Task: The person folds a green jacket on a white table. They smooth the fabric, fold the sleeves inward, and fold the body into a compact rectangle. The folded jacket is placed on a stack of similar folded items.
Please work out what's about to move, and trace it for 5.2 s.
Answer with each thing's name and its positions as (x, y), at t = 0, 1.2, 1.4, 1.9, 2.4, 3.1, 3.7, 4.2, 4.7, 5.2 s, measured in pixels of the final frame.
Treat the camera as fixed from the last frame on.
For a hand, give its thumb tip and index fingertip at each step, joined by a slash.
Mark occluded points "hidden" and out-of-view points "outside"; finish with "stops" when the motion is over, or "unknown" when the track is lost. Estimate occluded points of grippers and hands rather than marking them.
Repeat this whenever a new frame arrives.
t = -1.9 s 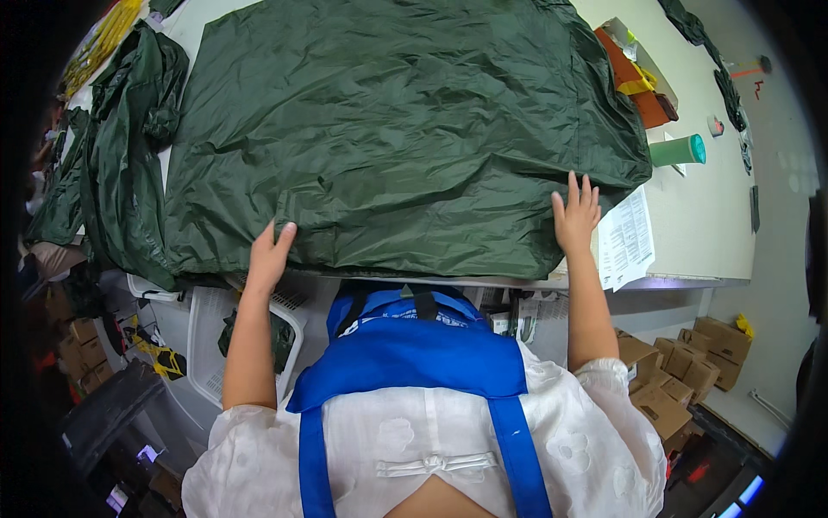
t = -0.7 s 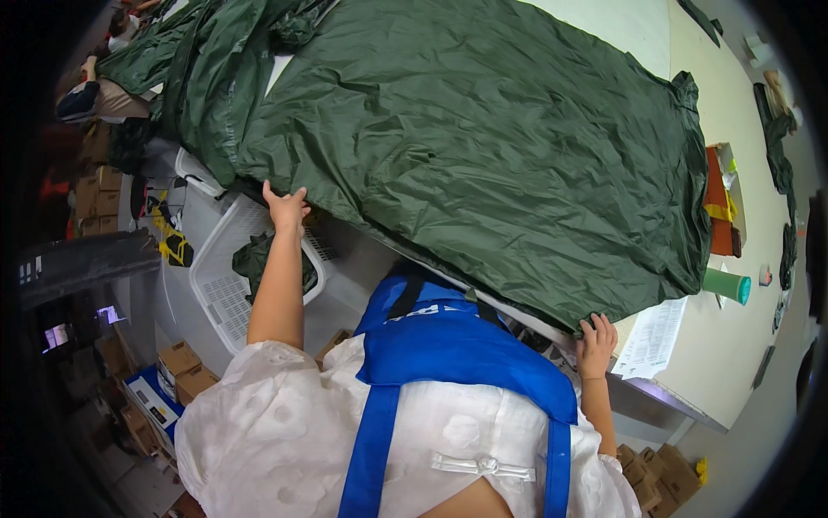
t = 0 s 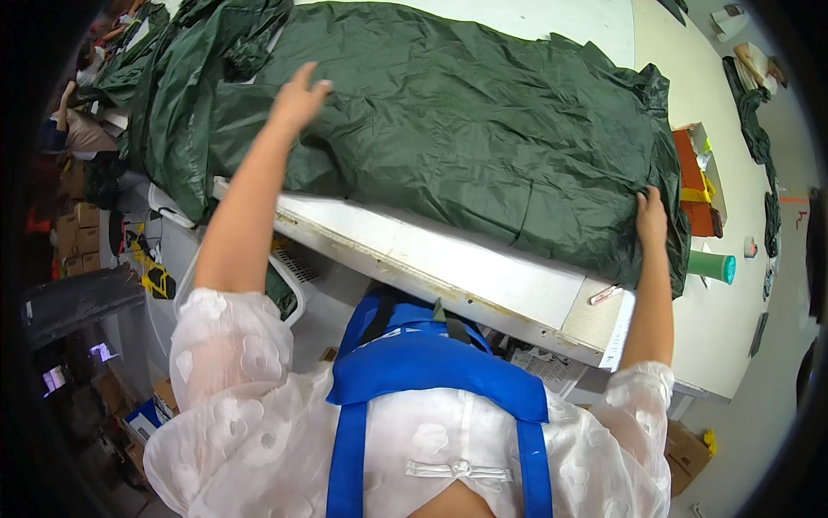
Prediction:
dark green jacket: (459, 136) (462, 161) (454, 158) (432, 132) (459, 160) (529, 165) (549, 154) (523, 163) (520, 176) (462, 139)
left hand: (326, 88)/(317, 71) (451, 197)/(460, 165) (373, 182)/(371, 155) (219, 167)/(220, 148) (409, 105)/(421, 72) (602, 114)/(607, 87) (619, 22)/(631, 21) (551, 109)/(552, 96) (607, 108)/(607, 96) (429, 96)/(421, 83)
right hand: (641, 195)/(648, 189) (647, 276)/(656, 252) (558, 262)/(568, 230) (582, 279)/(564, 248) (520, 291)/(512, 264) (677, 147)/(676, 138) (597, 160)/(608, 148) (610, 236)/(616, 219) (623, 234)/(624, 226) (504, 120)/(508, 104)

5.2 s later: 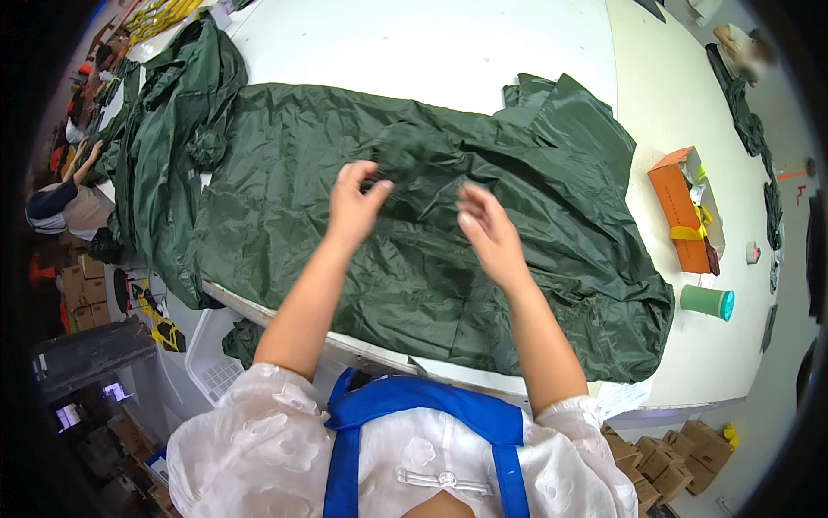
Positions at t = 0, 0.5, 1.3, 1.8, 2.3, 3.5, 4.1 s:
dark green jacket: (427, 233) (372, 227) (393, 225) (389, 222) (391, 208) (393, 241) (456, 270)
left hand: (387, 190)/(377, 175) (420, 243)/(435, 226) (426, 282)/(433, 267) (389, 266)/(384, 273) (438, 289)/(446, 283) (443, 310)/(446, 299) (434, 276)/(442, 278)
right hand: (465, 221)/(471, 194) (487, 261)/(483, 233) (521, 257)/(545, 249) (504, 273)/(536, 276) (505, 271)/(528, 258) (476, 355)/(510, 307) (641, 335)/(642, 329)

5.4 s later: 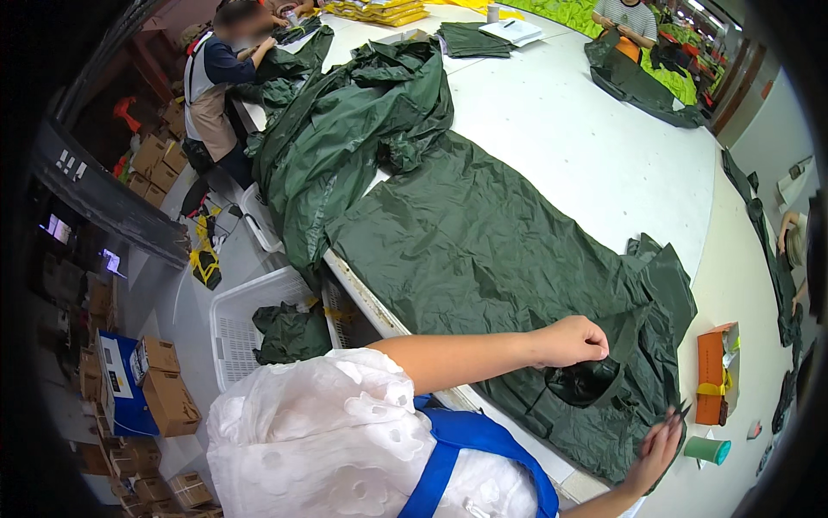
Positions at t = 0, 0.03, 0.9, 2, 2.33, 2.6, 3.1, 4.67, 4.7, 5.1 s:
dark green jacket: (511, 285) (515, 285) (564, 296) (559, 325) (552, 313) (541, 301) (540, 307) (532, 376) (530, 375) (504, 332)
small red thread snips: (679, 413) (685, 405) (619, 368) (681, 380) (689, 381) stops
left hand: (605, 357)/(601, 359) (607, 355)/(603, 358) (604, 344)/(603, 352) (521, 261)/(513, 247) (512, 220)/(510, 218) (506, 209)/(498, 209) (537, 197)/(535, 189) (468, 373)/(489, 346) (468, 373)/(489, 347) (470, 360)/(489, 334)
right hand: (664, 431)/(669, 412) (673, 420)/(674, 402) (618, 383)/(632, 360) (685, 383)/(700, 385) (659, 318)/(666, 307) (658, 321)/(666, 310) (658, 325)/(666, 314) (666, 435)/(666, 433) (666, 436)/(666, 433) (518, 370)/(530, 341)

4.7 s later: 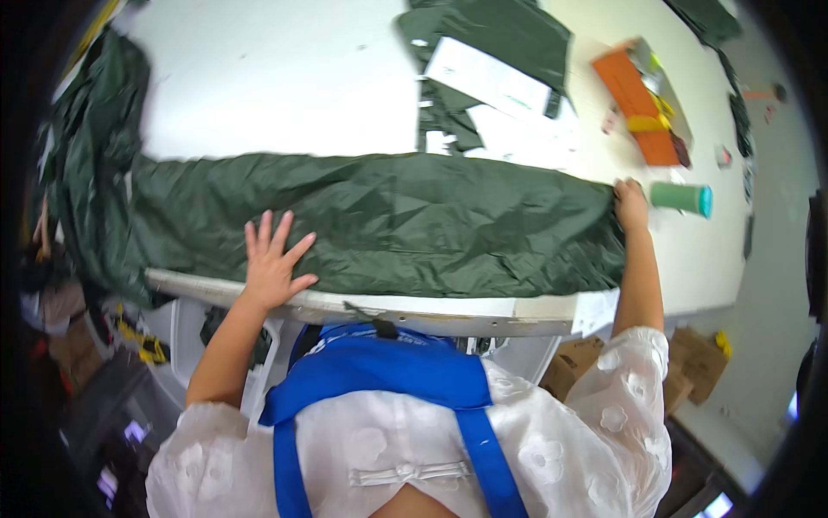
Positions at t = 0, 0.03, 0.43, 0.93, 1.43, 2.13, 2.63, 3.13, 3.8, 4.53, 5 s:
dark green jacket: (388, 227) (384, 227) (309, 214) (250, 208) (220, 205) (211, 222) (178, 242) (207, 234) (222, 226) (298, 215) (352, 218)
small red thread snips: (609, 120) (609, 120) (609, 120) (609, 120) (609, 120) (609, 120) (609, 120) (609, 120) (609, 120) (609, 120) (606, 100)
left hand: (316, 278)/(312, 237) (316, 279)/(313, 237) (305, 268)/(299, 227) (155, 175)/(135, 172) (145, 182)/(130, 175) (156, 243)/(146, 237) (159, 267)/(152, 254) (189, 267)/(182, 251) (203, 254)/(193, 238) (209, 234)/(189, 208) (192, 225)/(185, 211)
right hand: (620, 196)/(619, 193) (620, 197)/(619, 194) (357, 239)/(340, 202) (346, 204)/(349, 172) (290, 211)/(289, 176) (165, 184)/(148, 181) (157, 182)/(151, 188) (197, 182)/(188, 183) (197, 169)/(184, 167) (240, 138)/(232, 122) (616, 128)/(626, 122)

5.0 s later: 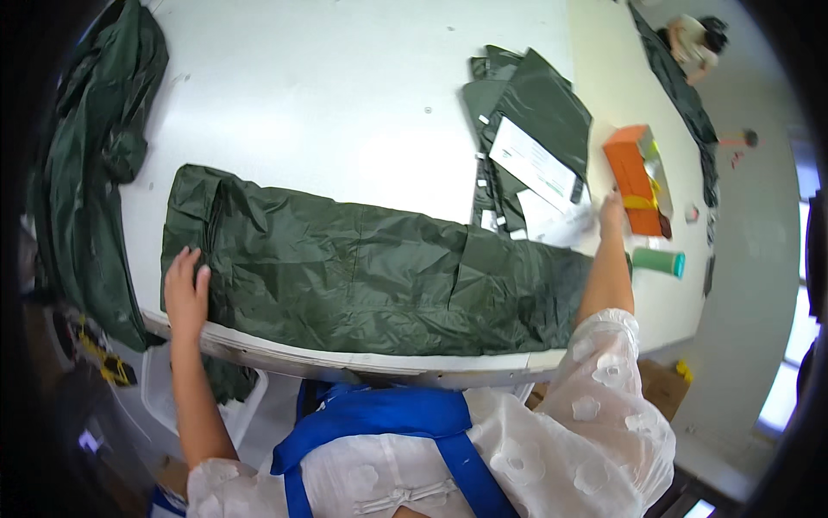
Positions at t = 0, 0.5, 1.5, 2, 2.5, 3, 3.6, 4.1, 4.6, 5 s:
dark green jacket: (388, 278) (315, 272) (228, 283) (254, 273) (247, 270) (451, 324) (518, 293) (518, 288) (539, 301) (517, 294)
small red thread snips: (599, 183) (608, 164) (205, 248) (273, 134) stops
left hand: (203, 270)/(194, 251) (199, 256)/(197, 251) (205, 262)/(195, 262) (222, 253)/(215, 244) (308, 290)/(297, 257) (429, 312)/(430, 265) (434, 343)/(433, 320) (441, 379)/(444, 365) (469, 312)/(482, 288) (391, 344)/(366, 307)
right hand: (604, 197)/(612, 191) (607, 157)/(603, 153) (224, 253)/(223, 236) (201, 183)/(183, 158) (198, 236)/(183, 235) (554, 359)/(560, 357) (583, 305)/(589, 293) (571, 303)/(575, 288) (586, 266)/(582, 252) (582, 278)/(575, 274)

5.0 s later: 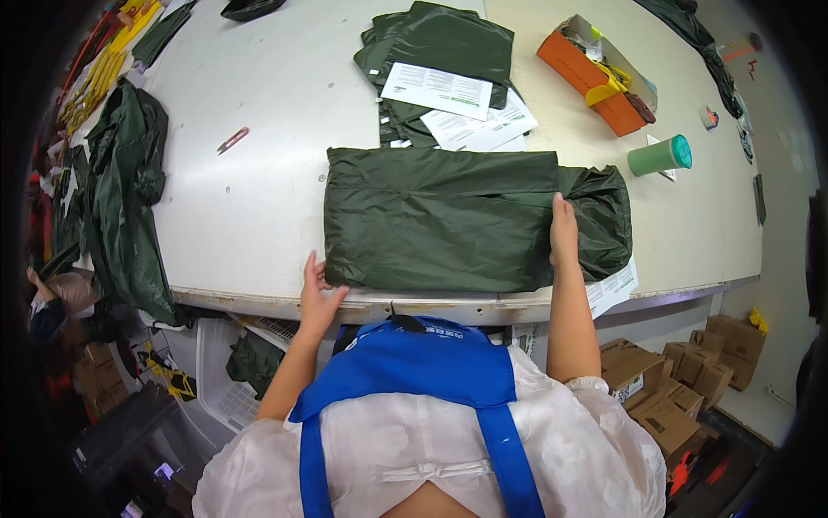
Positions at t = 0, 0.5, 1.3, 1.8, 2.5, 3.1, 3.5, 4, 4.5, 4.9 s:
dark green jacket: (466, 220) (418, 223) (428, 243) (415, 235) (425, 233) (424, 232) (423, 239) (419, 239) (427, 241) (439, 242)
left hand: (344, 285)/(314, 249) (277, 274)/(269, 255) (309, 292)/(300, 262) (289, 301)/(299, 264) (281, 297)/(295, 260) (278, 294)/(292, 255) (282, 296)/(294, 258) (287, 293)/(295, 257) (284, 293)/(294, 257) (473, 176)/(474, 159)
right hand: (556, 194)/(556, 196) (536, 185)/(534, 193) (569, 224)/(567, 227) (559, 200)/(561, 202) (545, 289)/(562, 271) (556, 189)/(557, 171) (536, 174)/(549, 175) (558, 189)/(575, 176) (566, 221)/(573, 208) (572, 222)/(574, 217)

